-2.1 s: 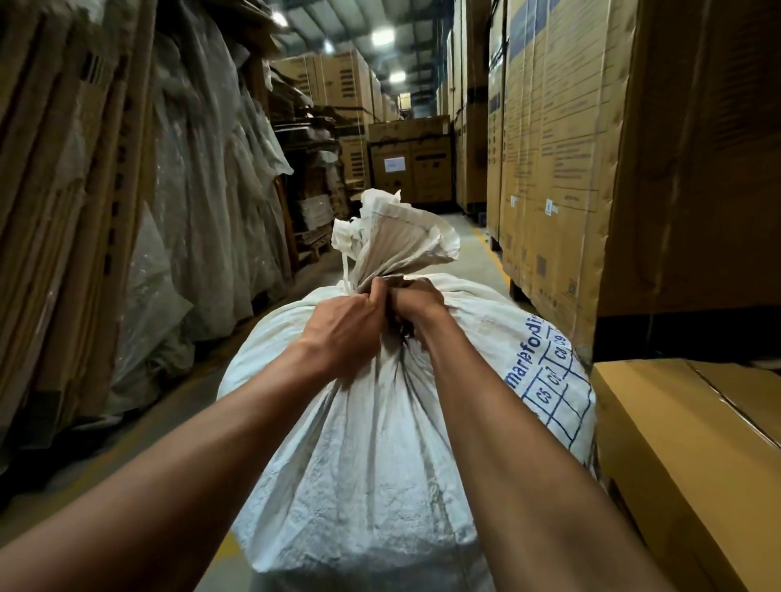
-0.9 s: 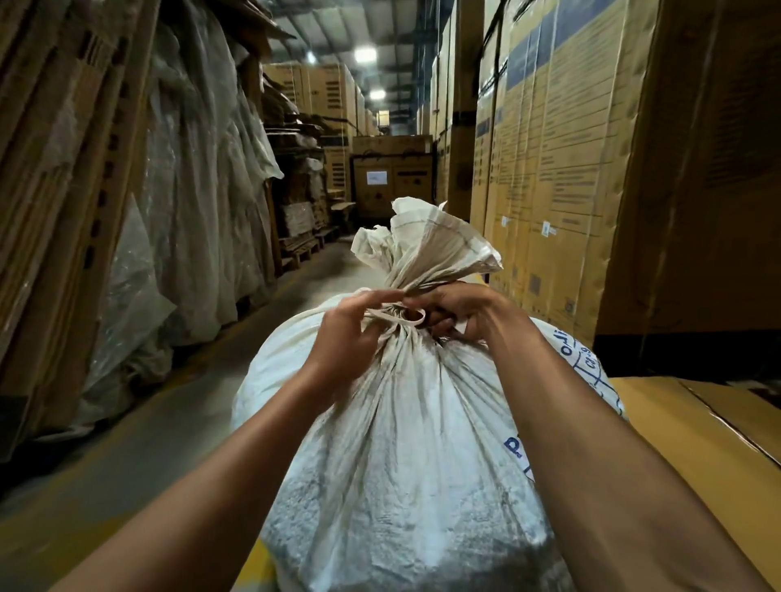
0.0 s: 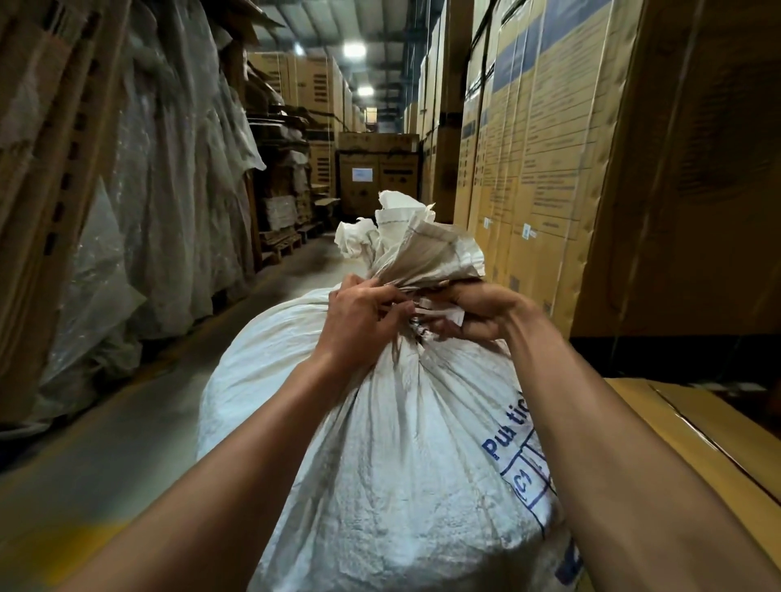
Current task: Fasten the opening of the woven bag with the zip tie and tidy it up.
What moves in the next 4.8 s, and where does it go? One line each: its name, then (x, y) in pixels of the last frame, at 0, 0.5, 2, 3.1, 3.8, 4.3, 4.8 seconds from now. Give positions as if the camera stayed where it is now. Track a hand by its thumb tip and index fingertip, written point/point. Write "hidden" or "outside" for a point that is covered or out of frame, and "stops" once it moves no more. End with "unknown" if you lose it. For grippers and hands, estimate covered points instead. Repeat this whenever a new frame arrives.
white zip tie with tag: (432, 312) (435, 311) (429, 310) (396, 300) (376, 295) stops
left hand: (413, 303)/(408, 304) (410, 296)/(402, 295) (417, 295)/(412, 294) (393, 305)/(389, 306) (389, 294)/(388, 288) (368, 290)/(374, 281) (361, 302)/(371, 290)
right hand: (422, 294)/(407, 302) (441, 310)/(418, 298) (444, 315)/(434, 302) (441, 308)/(399, 297) (396, 294)/(394, 298) (406, 304)/(381, 294) (425, 310)/(395, 300)

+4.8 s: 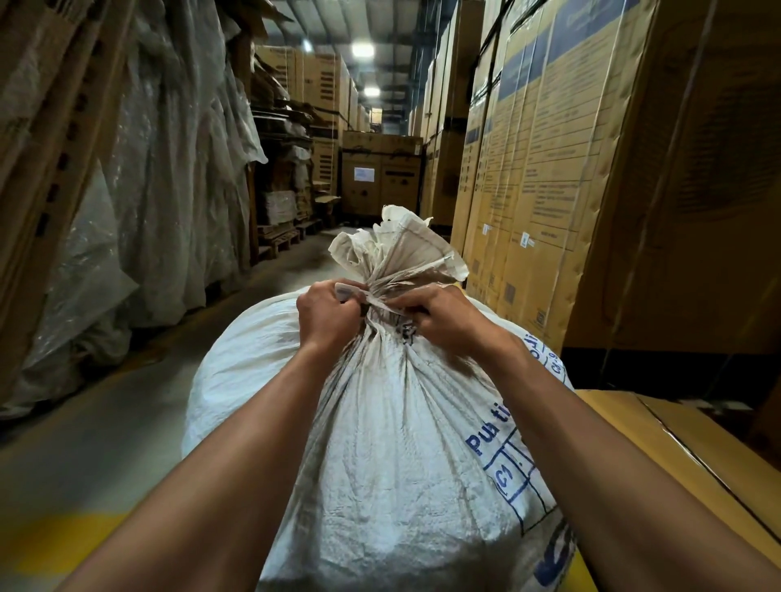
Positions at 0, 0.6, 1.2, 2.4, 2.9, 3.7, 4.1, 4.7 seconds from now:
left hand: (355, 300)/(366, 289) (358, 295)/(353, 284) (376, 322)/(381, 290) (367, 296)/(376, 309) (370, 316)/(376, 324) (371, 315)/(378, 319) (378, 311)/(379, 313) (369, 319)/(368, 324)
right hand: (419, 312)/(390, 301) (399, 279)/(367, 271) (376, 296)/(372, 294) (375, 302)/(380, 290) (378, 300)/(379, 288) (374, 301)/(378, 287) (373, 301)/(380, 298) (371, 303)/(375, 295)

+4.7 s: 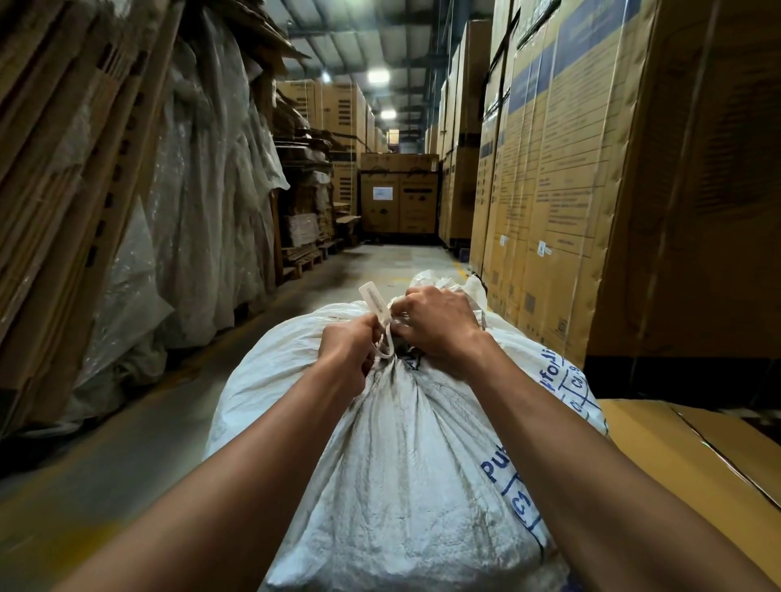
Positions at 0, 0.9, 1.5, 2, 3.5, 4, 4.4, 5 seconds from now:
left hand: (381, 331)/(379, 336) (383, 315)/(383, 335) (387, 324)/(381, 334) (407, 322)/(400, 329) (381, 325)/(384, 313) (387, 331)/(383, 330) (388, 332)/(374, 333) (357, 314)/(367, 314)
right hand: (382, 316)/(387, 308) (379, 316)/(387, 312) (381, 319)/(384, 314) (391, 321)/(386, 317) (389, 329)/(393, 317) (392, 329)/(392, 316) stops

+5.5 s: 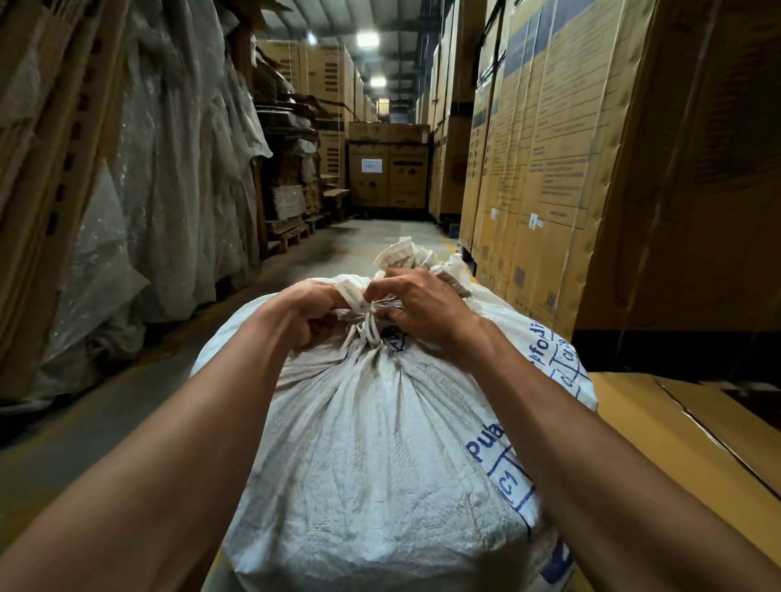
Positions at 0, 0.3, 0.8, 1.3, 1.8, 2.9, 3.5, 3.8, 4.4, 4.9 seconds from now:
white zip tie with tag: (361, 305) (362, 306) (361, 297) (356, 295) (358, 297) (346, 284) (344, 285) (364, 300) (361, 304) (369, 313)
left hand: (364, 310)/(363, 302) (358, 314)/(354, 308) (362, 273)/(353, 273) (352, 264)/(346, 271) (368, 291)/(363, 287) (356, 273)/(348, 277) (368, 308)/(360, 301) (381, 314)/(372, 311) (377, 306)/(367, 310) (367, 303)/(370, 309)
right hand: (373, 316)/(363, 300) (371, 314)/(366, 303) (370, 303)/(368, 298) (364, 315)/(363, 302) (374, 325)/(366, 305) (372, 307)/(363, 302) (365, 310)/(366, 278) (385, 340)/(380, 300) (388, 351)/(385, 310) (375, 342)/(379, 315)

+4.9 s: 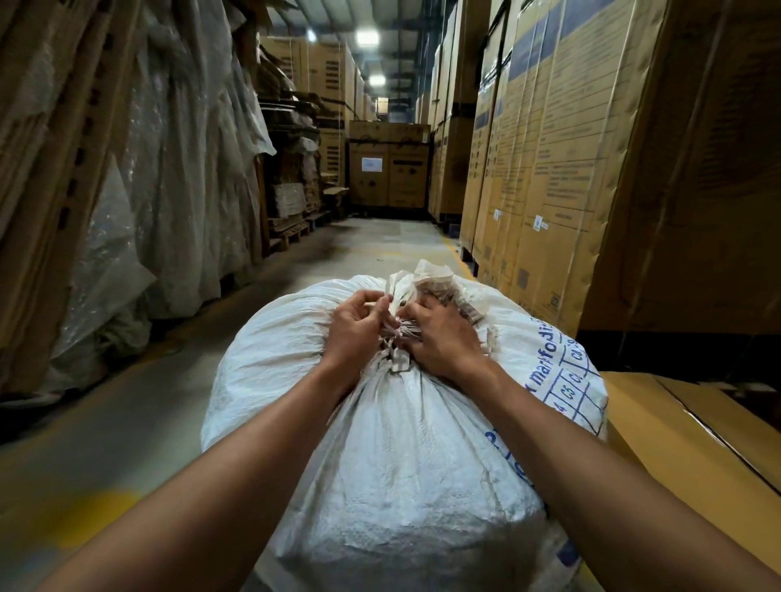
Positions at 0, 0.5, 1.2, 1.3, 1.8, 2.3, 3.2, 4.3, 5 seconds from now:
white zip tie with tag: (388, 311) (388, 318) (388, 327) (387, 331) (385, 338) (388, 342) (395, 334) stops
left hand: (388, 301)/(391, 307) (387, 297)/(390, 306) (387, 315)/(383, 325) (385, 322)/(380, 328) (384, 329)/(383, 331) (382, 333)/(378, 335) (385, 329)/(382, 330) (379, 337)/(379, 336) (391, 331)/(394, 337)
right hand: (394, 339)/(397, 313) (397, 345)/(402, 322) (391, 349)/(404, 325) (391, 349)/(404, 327) (394, 352)/(405, 329) (392, 353)/(400, 335) (399, 334)/(396, 319) (394, 336)/(394, 327) (402, 337)/(399, 327)

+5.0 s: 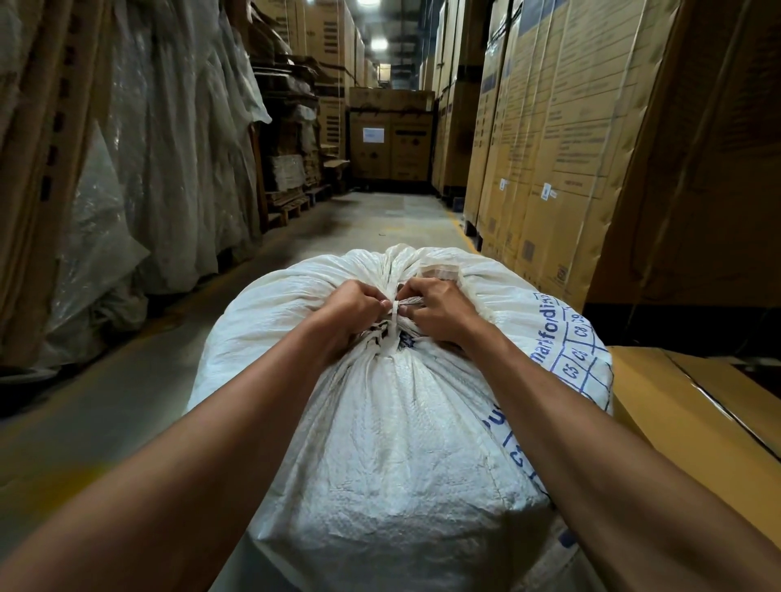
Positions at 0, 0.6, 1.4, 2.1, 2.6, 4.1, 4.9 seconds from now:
white zip tie with tag: (395, 310) (396, 308) (393, 309) (394, 297) (405, 292) (391, 272) (385, 281)
left hand: (388, 303)/(391, 309) (391, 307)/(392, 313) (393, 301)/(389, 314) (394, 287)/(394, 281) (407, 291)/(408, 281) (388, 249)/(389, 251) (374, 280)/(347, 277)
right hand: (399, 310)/(396, 299) (409, 308)/(400, 303) (394, 307)/(396, 308) (408, 274)/(416, 280) (421, 287)/(416, 275) (389, 313)/(398, 293) (408, 328)/(388, 237)

